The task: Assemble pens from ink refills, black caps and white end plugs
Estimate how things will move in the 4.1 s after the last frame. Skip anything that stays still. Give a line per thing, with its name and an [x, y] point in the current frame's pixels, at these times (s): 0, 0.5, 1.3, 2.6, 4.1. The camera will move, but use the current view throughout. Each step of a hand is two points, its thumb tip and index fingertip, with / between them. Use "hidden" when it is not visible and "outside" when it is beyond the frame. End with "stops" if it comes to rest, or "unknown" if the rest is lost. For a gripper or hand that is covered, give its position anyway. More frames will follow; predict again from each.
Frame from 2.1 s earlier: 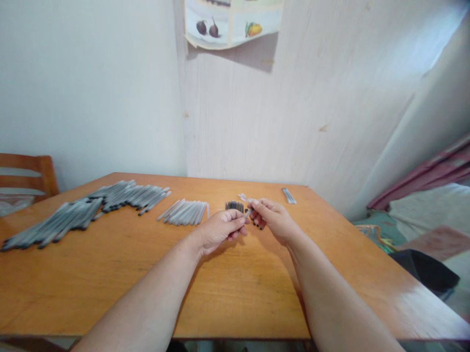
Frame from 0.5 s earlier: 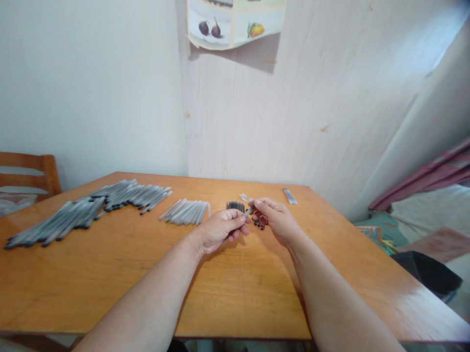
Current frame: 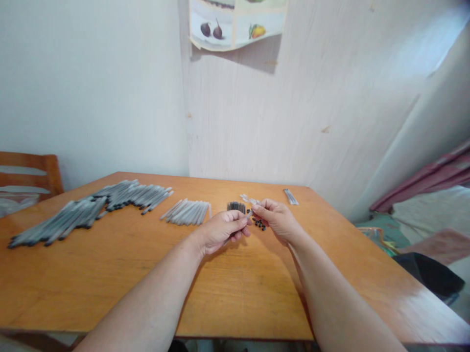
clear pen with black tip: [239, 224] [238, 227] [240, 230] [241, 230] [230, 215]
left hand: [250, 220]/[249, 226] [249, 217]/[250, 223] [252, 222]/[247, 225] [253, 223]/[248, 230] [236, 208]/[236, 212]
right hand: [254, 206]/[258, 215] [258, 203]/[251, 207] [253, 206]/[254, 214] stops

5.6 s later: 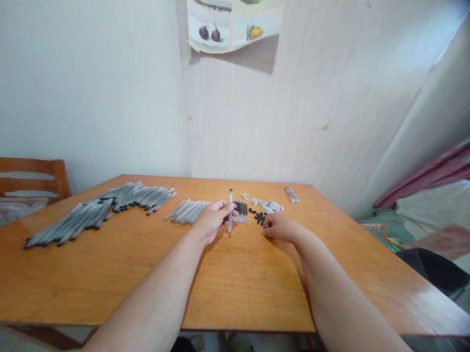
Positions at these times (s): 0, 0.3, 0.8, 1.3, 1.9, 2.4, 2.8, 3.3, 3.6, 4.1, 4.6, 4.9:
clear pen with black tip: [231, 212] [231, 212] [229, 212] [221, 199] stops
small black pen cap: hidden hidden [263, 225] [247, 215] [241, 217] [243, 218] [249, 221] [253, 224] [254, 227] [254, 227] hidden hidden
left hand: [235, 206]/[235, 209] [236, 206]/[235, 209] [234, 205]/[234, 208] [225, 196]/[223, 199] [224, 194]/[222, 198] [225, 195]/[223, 198] stops
right hand: [269, 234]/[269, 233] [272, 236]/[269, 236] [270, 234]/[269, 234] [251, 218]/[252, 215] [242, 219]/[244, 218] [246, 220]/[247, 217] [264, 218]/[263, 220] [258, 227]/[256, 229] [268, 215]/[265, 217] [269, 214]/[270, 218] [261, 224]/[262, 226] [274, 218]/[275, 220]

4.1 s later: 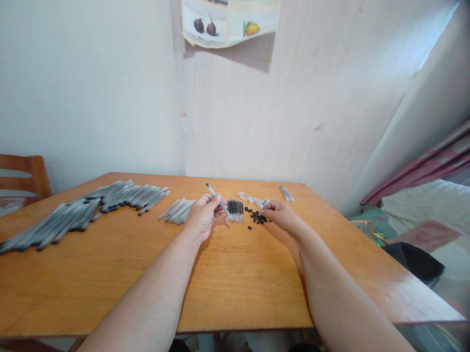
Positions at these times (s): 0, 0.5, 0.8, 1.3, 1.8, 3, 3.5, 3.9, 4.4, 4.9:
right hand: [264, 213]/[266, 216] [257, 223]/[258, 225] [270, 216]/[270, 218] [265, 218]/[267, 219] [260, 220]/[262, 221] [284, 207]/[281, 210] [279, 215]/[276, 212] [280, 216]/[279, 216] [267, 204]/[264, 208] [234, 221]/[236, 224]

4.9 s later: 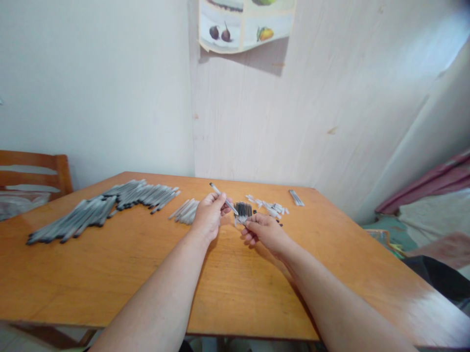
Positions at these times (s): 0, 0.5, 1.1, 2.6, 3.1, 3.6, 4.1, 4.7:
clear pen with black tip: [225, 199] [229, 203] [232, 204] [233, 203] stops
left hand: [227, 194]/[225, 198] [229, 195]/[227, 200] [234, 198]/[231, 202] [235, 198]/[234, 203] [240, 201]/[238, 199] stops
right hand: [244, 224]/[246, 227] [243, 220]/[246, 225] [244, 219]/[246, 223] [246, 215]/[247, 221] [247, 215]/[247, 222] [244, 218]/[245, 225] [247, 218]/[248, 222] [251, 216]/[251, 219]

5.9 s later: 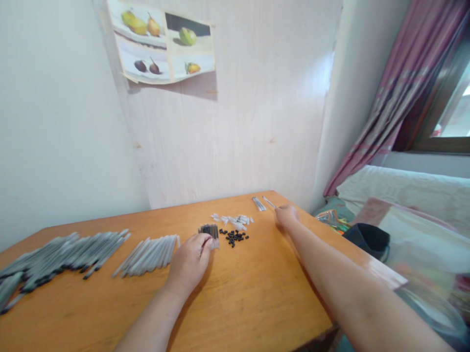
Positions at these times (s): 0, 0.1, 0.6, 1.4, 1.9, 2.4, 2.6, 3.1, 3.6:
right hand: [277, 210]/[276, 215] [278, 211]/[277, 215] [274, 209]/[274, 211] [272, 209]/[270, 208] [270, 210]/[268, 209] [270, 210]/[267, 209] [270, 210]/[266, 208] [270, 210]/[267, 209] [273, 208]/[270, 206]

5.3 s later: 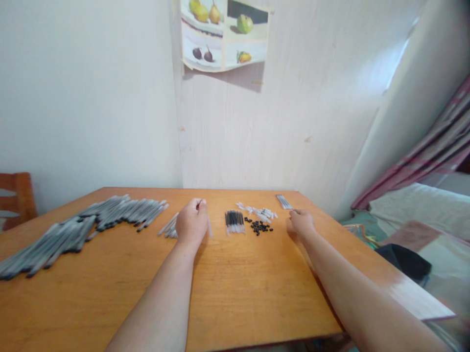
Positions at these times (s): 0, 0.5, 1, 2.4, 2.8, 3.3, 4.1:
translucent empty pen barrel: [209, 227] hidden hidden [253, 210] [252, 213] [245, 217] [246, 215]
left hand: [204, 202]/[205, 208] [215, 225]/[213, 226] [210, 230]/[210, 226] [247, 222]/[246, 230] [247, 224]/[246, 228] [245, 223]/[243, 227] [244, 219]/[242, 223]

